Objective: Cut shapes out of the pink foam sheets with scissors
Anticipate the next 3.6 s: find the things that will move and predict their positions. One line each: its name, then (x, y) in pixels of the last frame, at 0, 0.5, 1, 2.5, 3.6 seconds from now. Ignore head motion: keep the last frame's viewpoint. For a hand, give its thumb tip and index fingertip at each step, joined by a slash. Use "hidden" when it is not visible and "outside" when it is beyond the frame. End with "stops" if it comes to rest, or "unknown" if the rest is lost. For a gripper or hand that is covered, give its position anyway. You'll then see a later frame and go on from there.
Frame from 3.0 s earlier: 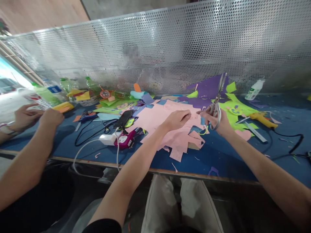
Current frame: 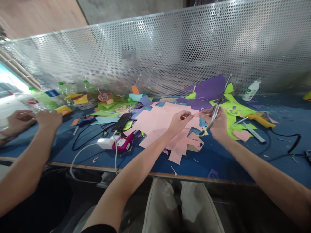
large metal scissors: (220, 102) (218, 102) (215, 102) (221, 101) (210, 104)
small pink foam piece: (196, 115) (197, 115) (196, 115) (188, 113) (194, 117)
right hand: (201, 113)/(210, 111) (201, 113)/(209, 112) (199, 114)/(206, 113) (203, 110)/(211, 110) (197, 116)/(204, 113)

